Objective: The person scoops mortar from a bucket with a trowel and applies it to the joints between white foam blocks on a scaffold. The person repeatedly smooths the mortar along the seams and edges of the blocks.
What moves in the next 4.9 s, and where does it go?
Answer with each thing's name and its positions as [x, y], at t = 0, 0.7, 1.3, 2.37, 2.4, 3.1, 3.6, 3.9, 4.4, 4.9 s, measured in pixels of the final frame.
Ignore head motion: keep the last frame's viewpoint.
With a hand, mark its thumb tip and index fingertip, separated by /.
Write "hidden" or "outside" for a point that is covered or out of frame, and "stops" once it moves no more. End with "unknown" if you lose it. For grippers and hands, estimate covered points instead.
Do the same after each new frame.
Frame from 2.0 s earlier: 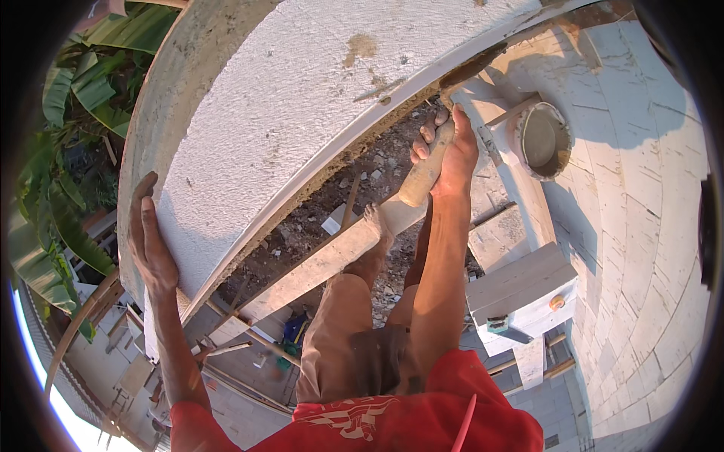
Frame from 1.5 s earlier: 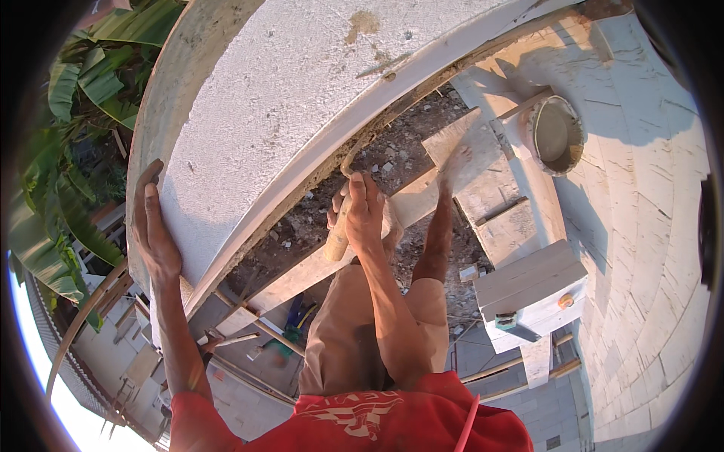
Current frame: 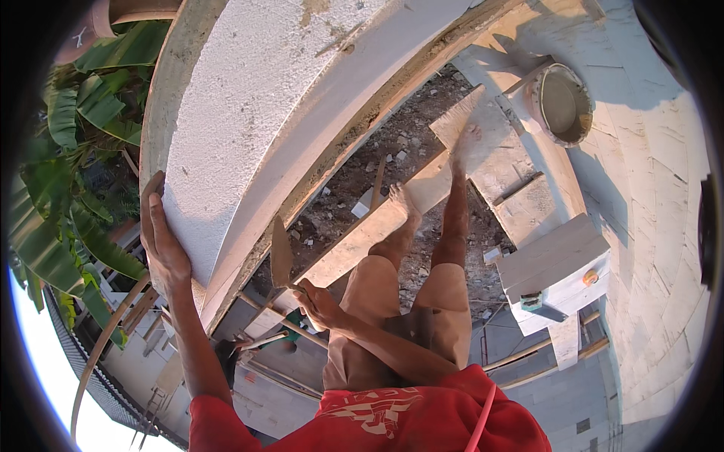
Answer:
wooden-handled mortar trowel: [284, 275] [264, 266] [337, 222] [187, 159] [186, 165] [160, 175] stops
left hand: [148, 193]/[158, 171] [148, 190]/[161, 171] [182, 175]/[172, 161] [401, 301]/[402, 290] [399, 298]/[401, 287] [290, 229]/[302, 223] [318, 212]/[326, 200] [318, 251]/[323, 244] [332, 255]/[331, 241] [257, 103]/[220, 59]
right hand: [292, 292]/[296, 290] [261, 261]/[266, 271] [380, 273]/[395, 223] [212, 84]/[195, 44] [196, 87]/[184, 43] [545, 274]/[549, 275] [489, 232]/[492, 232] [515, 238]/[513, 235] [507, 241]/[510, 235] [518, 250]/[519, 247]

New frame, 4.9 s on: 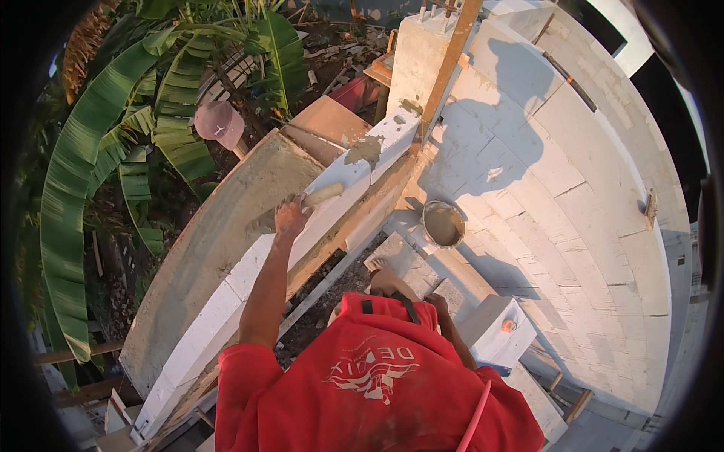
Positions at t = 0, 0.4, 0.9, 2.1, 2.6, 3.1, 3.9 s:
left hand: [311, 208]/[301, 192] [308, 208]/[298, 199] [309, 208]/[292, 200] [328, 233]/[319, 228] [545, 172]/[523, 149] [608, 89]/[555, 45] [622, 123]/[591, 99]
right hand: [423, 303]/[425, 303] [426, 300]/[427, 300] [413, 241]/[411, 240] [451, 233]/[446, 230] [456, 264]/[458, 262] [454, 249]/[452, 253] [449, 245]/[449, 251]

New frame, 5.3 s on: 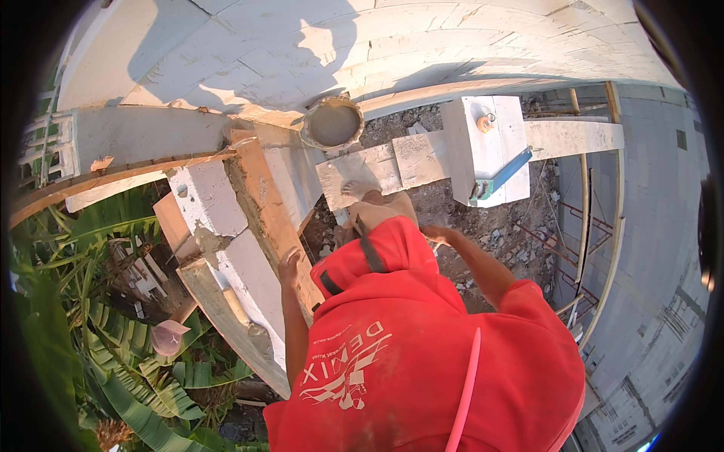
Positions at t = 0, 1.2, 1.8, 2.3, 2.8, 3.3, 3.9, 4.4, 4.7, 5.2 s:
left hand: [299, 253]/[295, 248] [371, 219]/[367, 218] [392, 231]/[387, 233] [385, 229]/[381, 226] [397, 237]/[394, 237] [600, 258]/[618, 209] unknown
right hand: [412, 231]/[411, 235] [521, 74]/[502, 56] [537, 41]/[526, 20] outside [519, 6]/[515, 3] [678, 171]/[678, 183] unknown

